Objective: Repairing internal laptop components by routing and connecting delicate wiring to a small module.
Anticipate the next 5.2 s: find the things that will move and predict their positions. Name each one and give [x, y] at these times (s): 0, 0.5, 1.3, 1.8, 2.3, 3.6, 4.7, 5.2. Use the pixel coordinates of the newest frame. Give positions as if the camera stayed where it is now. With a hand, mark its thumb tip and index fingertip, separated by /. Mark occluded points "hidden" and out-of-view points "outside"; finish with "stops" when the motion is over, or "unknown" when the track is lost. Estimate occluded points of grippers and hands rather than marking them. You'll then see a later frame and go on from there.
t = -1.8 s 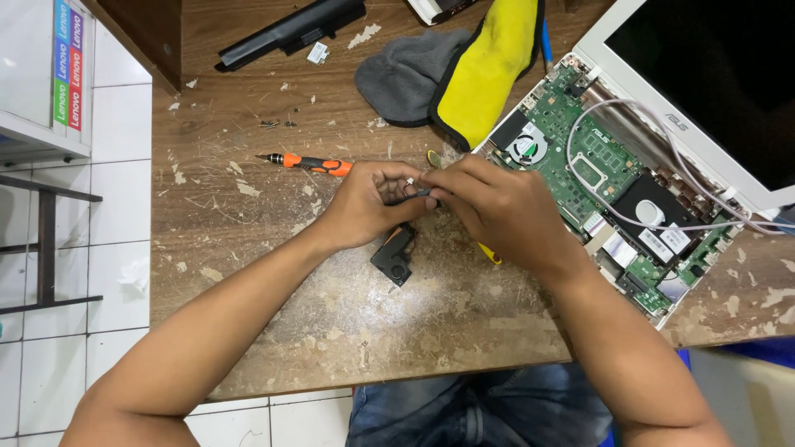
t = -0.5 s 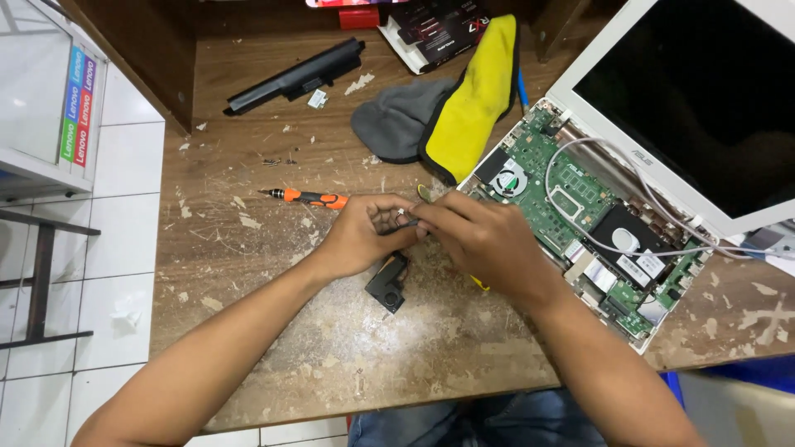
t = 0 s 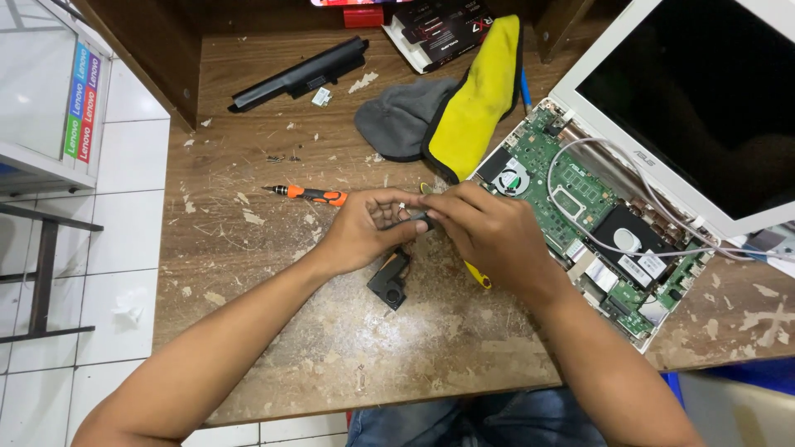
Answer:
small black speaker module with thin wires: [417, 217] [412, 222] [418, 228] [420, 231] [418, 233] [417, 236] [405, 229] [406, 231]
left hand: [427, 230]/[428, 201] [428, 238]/[431, 200] [424, 237]/[428, 197] [426, 242]/[429, 188] [424, 244]/[424, 188] [423, 248]/[421, 188] [429, 242]/[423, 168] [428, 250]/[423, 181]
right hand: [433, 211]/[422, 201] [427, 220]/[413, 212] [424, 217]/[414, 207] [429, 217]/[424, 209] [428, 221]/[417, 213] [426, 217]/[415, 211] [432, 223]/[422, 219] [427, 223]/[416, 217]

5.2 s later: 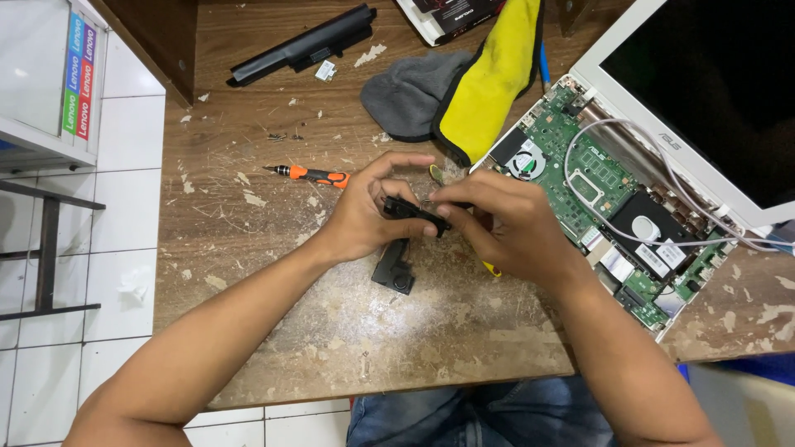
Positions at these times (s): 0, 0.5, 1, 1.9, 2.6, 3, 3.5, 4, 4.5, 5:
left hand: [439, 235]/[435, 161] [441, 234]/[437, 159] [442, 239]/[438, 159] [441, 239]/[437, 160] [445, 251]/[447, 167] [445, 250]/[446, 168] [442, 246]/[442, 167] [448, 256]/[452, 175] [445, 264]/[454, 183] [450, 259]/[456, 173]
right hand: [439, 206]/[428, 200] [437, 209]/[427, 204] [435, 209]/[424, 202] [441, 202]/[430, 190] [430, 214]/[415, 203] [430, 216]/[418, 204] [429, 210]/[420, 201] [422, 215]/[412, 204] [419, 214]/[406, 209] [425, 219]/[416, 211]

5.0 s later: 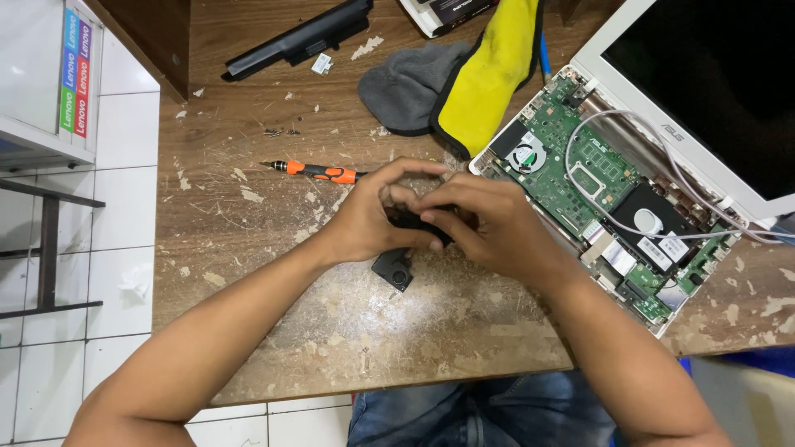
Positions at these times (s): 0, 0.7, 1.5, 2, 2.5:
small black speaker module with thin wires: [419, 223] [421, 218] [421, 211] stops
left hand: [448, 254]/[453, 167] [438, 236]/[443, 162] [436, 229]/[447, 157] [434, 228]/[444, 158] [432, 223]/[441, 157]
right hand: [422, 215]/[413, 207] [439, 197]/[428, 190] [443, 197]/[429, 187] [436, 207]/[422, 195] [451, 187]/[440, 179]

